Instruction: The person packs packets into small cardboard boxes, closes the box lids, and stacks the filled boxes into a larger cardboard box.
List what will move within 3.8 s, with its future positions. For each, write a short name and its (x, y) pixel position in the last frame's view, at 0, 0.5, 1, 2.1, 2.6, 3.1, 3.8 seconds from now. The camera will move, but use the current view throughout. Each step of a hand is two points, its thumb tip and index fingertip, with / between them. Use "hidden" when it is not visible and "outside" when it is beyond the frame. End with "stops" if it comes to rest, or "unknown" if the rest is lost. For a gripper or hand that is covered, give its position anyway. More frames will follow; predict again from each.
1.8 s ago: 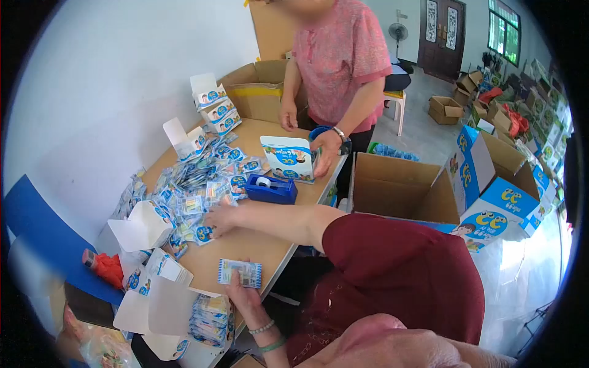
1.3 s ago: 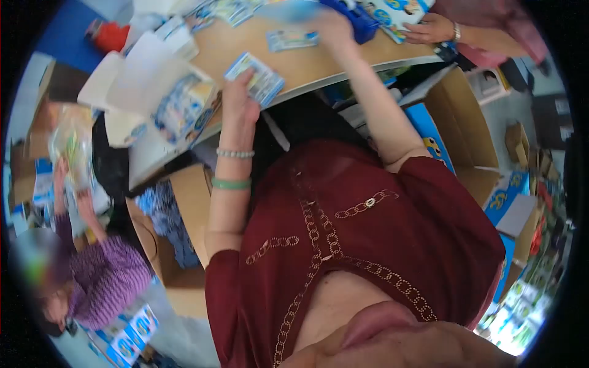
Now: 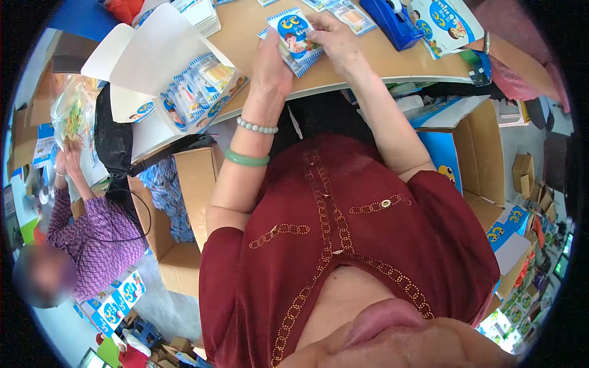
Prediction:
stack of blue and white packets: (293, 48) (282, 54) (282, 56) (285, 72) (301, 75) (279, 69) (284, 59)
blue and white candy packet: hidden hidden hidden (310, 31) (284, 25) (309, 34) hidden
left hand: (275, 25)/(290, 19) (286, 43)/(284, 40) (285, 46)/(283, 40) (288, 59)/(286, 53) (311, 67)/(310, 59) (271, 51)/(275, 47) (282, 52)/(278, 44)
right hand: (304, 35)/(300, 20) (349, 11)/(357, 5) outside (334, 9)/(341, 1) (301, 32)/(309, 6) (309, 21)/outside (278, 6)/outside

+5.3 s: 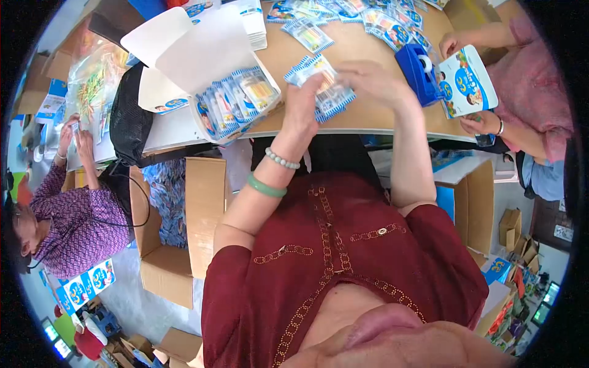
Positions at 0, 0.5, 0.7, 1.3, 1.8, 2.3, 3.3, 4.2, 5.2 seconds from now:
stack of blue and white packets: (320, 88) (321, 92) (321, 93) (322, 103) (324, 101) (326, 86) (318, 102) (319, 113) (319, 113)
blue and white candy packet: (307, 35) (307, 35) (307, 35) (384, 105) (367, 56) (345, 86) hidden hidden hidden
blue and white candy packet: (283, 11) (287, 13) (310, 36) (333, 57) (333, 57) (333, 57) (333, 57) (320, 56) (353, 57)
left hand: (321, 76)/(320, 67) (323, 83)/(322, 78) (322, 81)/(323, 74) (326, 90)/(324, 79) (328, 90)/(324, 79) (331, 76)/(331, 65) (328, 100)/(325, 85) (330, 112)/(327, 97) (329, 112)/(326, 97)
right hand: (334, 78)/(332, 73) (281, 26)/(282, 11) (312, 49)/(307, 34) (370, 94)/(377, 76) (363, 46)/(377, 42) (345, 74)/(342, 63) (359, 54)/(366, 49) (325, 57)/(333, 47) (356, 66)/(367, 48)

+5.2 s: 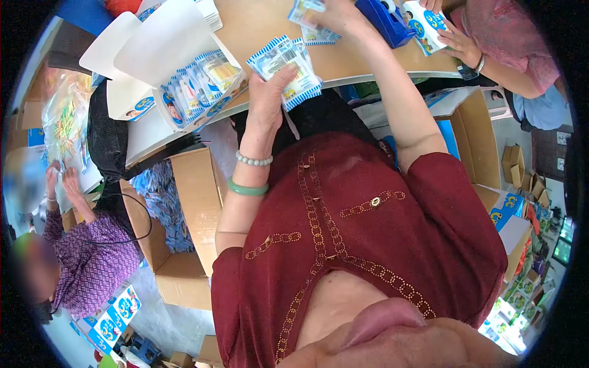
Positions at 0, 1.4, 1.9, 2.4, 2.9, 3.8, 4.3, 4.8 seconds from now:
stack of blue and white packets: (285, 72) (186, 59) (187, 67) hidden hidden hidden hidden hidden
left hand: (295, 67)/(289, 55) (186, 65)/(151, 68) (173, 78)/(156, 77) (171, 68)/(146, 65) (176, 74)/(162, 69) (210, 97)/(202, 75) (214, 99)/(203, 79) (220, 88)/(219, 68)
right hand: (313, 19)/(321, 1) (179, 54)/(173, 44) (186, 62)/(187, 48) (197, 76)/(196, 72) (212, 96)/(208, 75) (217, 105)/(208, 80) (228, 96)/(226, 73) (238, 103)/(227, 91)

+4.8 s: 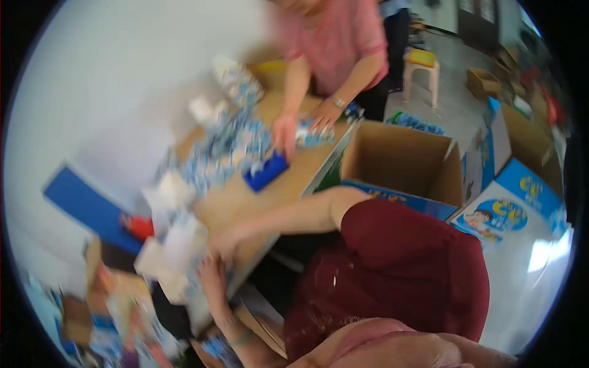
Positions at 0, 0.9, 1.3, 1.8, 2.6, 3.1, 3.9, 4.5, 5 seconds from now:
small white and blue cardboard box: (204, 262) (209, 276) (202, 282) (203, 271) (204, 262) (204, 263) (208, 263) (208, 263) (203, 266)
left hand: (222, 264)/(216, 254) (210, 279)/(205, 276) (195, 290)/(191, 286) (196, 270)/(194, 269) (208, 261)/(203, 254) (220, 264)/(212, 256) (215, 258)/(212, 251) (211, 261)/(208, 258) (211, 253)/(208, 251)
right hand: (230, 266)/(224, 263) (203, 273)/(198, 273) (202, 278)/(195, 278) (208, 238)/(205, 237) (219, 259)/(215, 251) (217, 260)/(213, 254) (222, 258)/(219, 255) (213, 250)/(211, 247) (215, 252)/(209, 248)

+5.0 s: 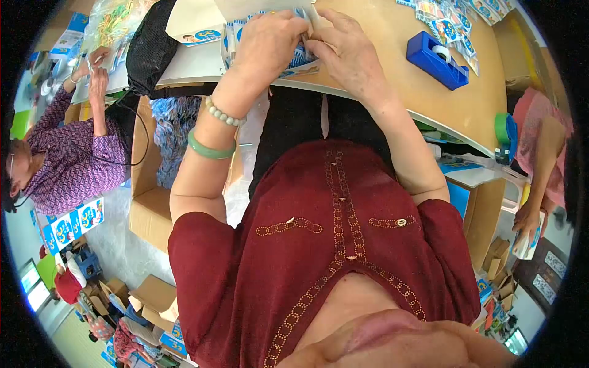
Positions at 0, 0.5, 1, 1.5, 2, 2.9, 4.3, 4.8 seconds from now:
small white and blue cardboard box: (272, 39) (272, 42) (269, 43) (267, 44) (270, 42) (297, 49) (310, 76) (309, 67)
left hand: (302, 35)/(302, 29) (296, 38)/(282, 35) (299, 40)/(289, 38) (288, 48)/(285, 39) (309, 54)/(303, 48) (271, 41)/(268, 24) (295, 74)/(312, 48) (307, 85)/(307, 63)
right hand: (313, 43)/(312, 31) (311, 42)/(314, 34) (313, 45)/(315, 34) (302, 41)/(307, 35) (318, 25)/(316, 20) (316, 30)/(317, 14) (343, 57)/(332, 35) (352, 84)/(338, 50)

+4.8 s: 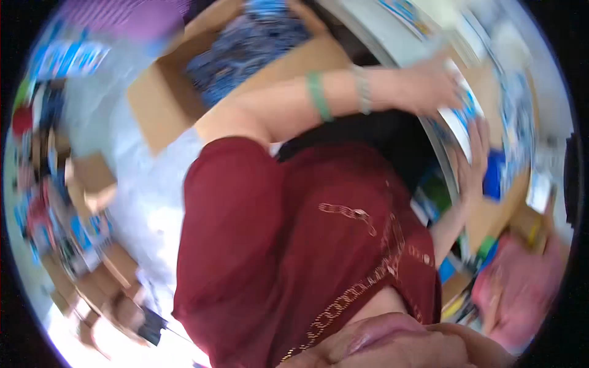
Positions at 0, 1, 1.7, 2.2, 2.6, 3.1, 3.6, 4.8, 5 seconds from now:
small white and blue cardboard box: (457, 115) (469, 110) (466, 120) (465, 125) (465, 129) (473, 125) (478, 130) (471, 126) (472, 124)
left hand: (440, 121)/(454, 109) (458, 125)/(472, 117) (442, 121)/(462, 120) (448, 124)/(473, 116) (453, 123)/(473, 120) (450, 117)/(462, 116) (448, 126)/(465, 125) (443, 112)/(460, 118) (443, 115)/(459, 117)
right hand: (455, 145)/(471, 120) (469, 141)/(472, 126) (466, 150)/(478, 130) (458, 145)/(475, 124) (469, 145)/(471, 131) (465, 151)/(471, 142) (464, 156)/(473, 154) (465, 152)/(467, 151) (461, 154)/(465, 151)

